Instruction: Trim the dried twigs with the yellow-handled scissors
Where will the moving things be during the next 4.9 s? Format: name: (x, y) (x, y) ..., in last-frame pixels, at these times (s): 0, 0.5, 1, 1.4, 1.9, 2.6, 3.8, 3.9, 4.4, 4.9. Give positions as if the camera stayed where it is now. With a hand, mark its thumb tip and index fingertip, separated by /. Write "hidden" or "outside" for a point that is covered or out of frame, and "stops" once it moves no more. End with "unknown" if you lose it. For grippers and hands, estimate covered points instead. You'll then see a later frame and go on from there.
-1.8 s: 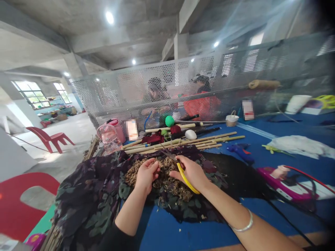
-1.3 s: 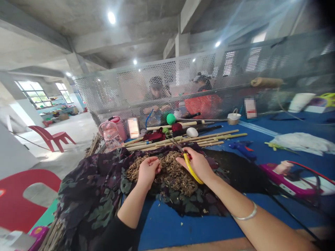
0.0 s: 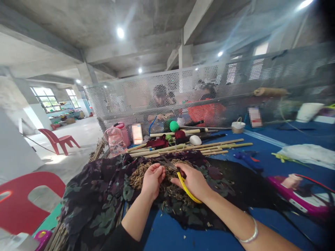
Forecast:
yellow-handled scissors: (179, 174) (177, 176) (182, 173) (182, 175) (185, 172) (184, 172) (178, 177) (178, 177) (187, 167) (183, 169)
small dried twig piece: (163, 167) (164, 169) (170, 171) (172, 172) (175, 173) (174, 173) (164, 168) (163, 168) hidden hidden
left hand: (163, 166)/(159, 166) (165, 167)/(161, 167) (171, 170)/(166, 169) (175, 174)/(171, 169) (176, 175)/(177, 178) (174, 172)/(174, 176) (168, 168)/(168, 171) (167, 168)/(167, 171) (174, 181)/(175, 174) (166, 170)/(166, 173)
right hand: (175, 178)/(174, 166) (173, 178)/(173, 167) (176, 175)/(173, 167) (176, 176)/(172, 167) (176, 175)/(173, 164) (175, 175)/(174, 165) (170, 185)/(171, 170) (171, 185)/(172, 170) (180, 171)/(180, 162) (177, 174)/(178, 164)

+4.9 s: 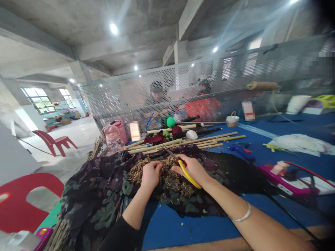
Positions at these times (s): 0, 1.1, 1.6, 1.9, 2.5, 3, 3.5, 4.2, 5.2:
yellow-handled scissors: (180, 162) (177, 170) stops
small dried twig piece: (162, 163) (160, 162) (160, 164) (156, 159) (160, 163) (161, 163) (161, 160) (160, 160) (157, 160)
left hand: (163, 164)/(164, 167) (163, 163)/(165, 165) (163, 163)/(164, 168) (158, 157)/(157, 158) (163, 159)/(161, 160) (164, 161)/(160, 160) (162, 162)/(159, 159) (162, 160)/(157, 159) (161, 163)/(155, 161)
right hand: (174, 167)/(175, 158) (170, 180)/(172, 167) (170, 176)/(173, 170) (170, 179)/(171, 161) (168, 180)/(171, 161) (169, 176)/(170, 162) (170, 173)/(174, 168) (172, 170)/(176, 171) (170, 175)/(175, 167)

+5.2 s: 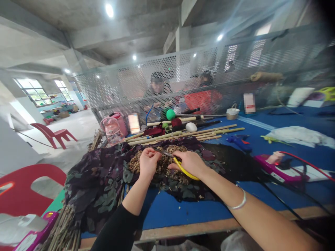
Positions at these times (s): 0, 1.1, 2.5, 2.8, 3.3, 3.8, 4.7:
yellow-handled scissors: (175, 160) (180, 160) (190, 148) (187, 150) (186, 150) (186, 150) (199, 138)
left hand: (160, 153)/(154, 152) (168, 163)/(166, 149) (160, 155)/(163, 154) (159, 156)/(160, 154) (163, 166)/(166, 162) (158, 165)/(161, 165) (167, 151)/(172, 146)
right hand: (169, 165)/(174, 158) (177, 172)/(173, 159) (180, 148)/(181, 143) (178, 151)/(179, 145) (177, 151)/(179, 146) (177, 152)/(179, 146) (191, 136)/(191, 136)

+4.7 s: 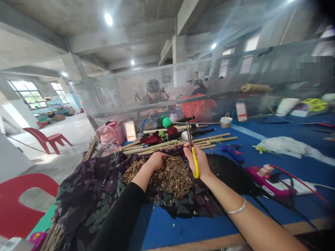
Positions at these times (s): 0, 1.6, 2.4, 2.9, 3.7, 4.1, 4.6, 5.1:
yellow-handled scissors: (193, 151) (187, 161) (187, 162) (185, 163) (173, 174) stops
left hand: (162, 161)/(168, 156) (148, 167)/(152, 166) (154, 166)/(158, 165) (154, 160)/(155, 160) (160, 166)/(161, 171) (160, 166)/(161, 168) (156, 163)/(157, 165) (158, 165)/(160, 168)
right hand: (185, 149)/(185, 148) (180, 161)/(181, 157) (179, 162)/(180, 158) (177, 163)/(178, 158) (167, 181)/(169, 165) (167, 180)/(170, 173) (166, 183)/(168, 167) (167, 179)/(170, 172)

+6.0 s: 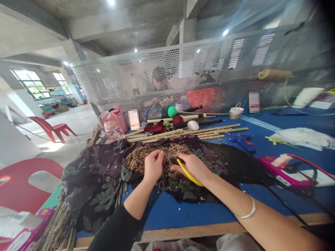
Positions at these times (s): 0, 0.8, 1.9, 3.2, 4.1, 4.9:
yellow-handled scissors: (178, 162) (178, 161) (179, 162) (177, 161) (180, 157) (187, 155)
left hand: (165, 151)/(166, 156) (166, 152)/(167, 155) (167, 153)/(166, 154) (166, 152)/(167, 156) (159, 152)/(159, 152) (168, 170)/(168, 169)
right hand: (172, 166)/(174, 161) (173, 164)/(175, 159) (173, 167)/(177, 157) (170, 168)/(175, 158) (174, 162)/(178, 154) (179, 160)/(180, 149)

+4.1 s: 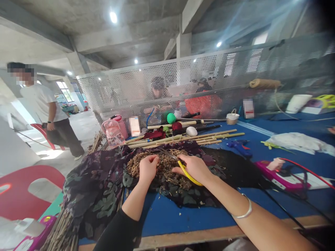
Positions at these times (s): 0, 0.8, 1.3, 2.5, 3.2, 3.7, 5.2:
yellow-handled scissors: (180, 162) (186, 160) (184, 162) (178, 166) (177, 166) (178, 167) (181, 162)
left hand: (159, 158)/(160, 158) (168, 175)/(168, 174) (169, 178)/(170, 180) (170, 160)/(170, 162) (167, 160)/(170, 162) (167, 161)/(169, 164) (165, 166)/(165, 162)
right hand: (174, 167)/(177, 159) (178, 165)/(179, 154) (177, 168)/(178, 157) (170, 176)/(172, 159) (170, 176)/(173, 159) (171, 176)/(173, 161) (175, 168)/(177, 155)

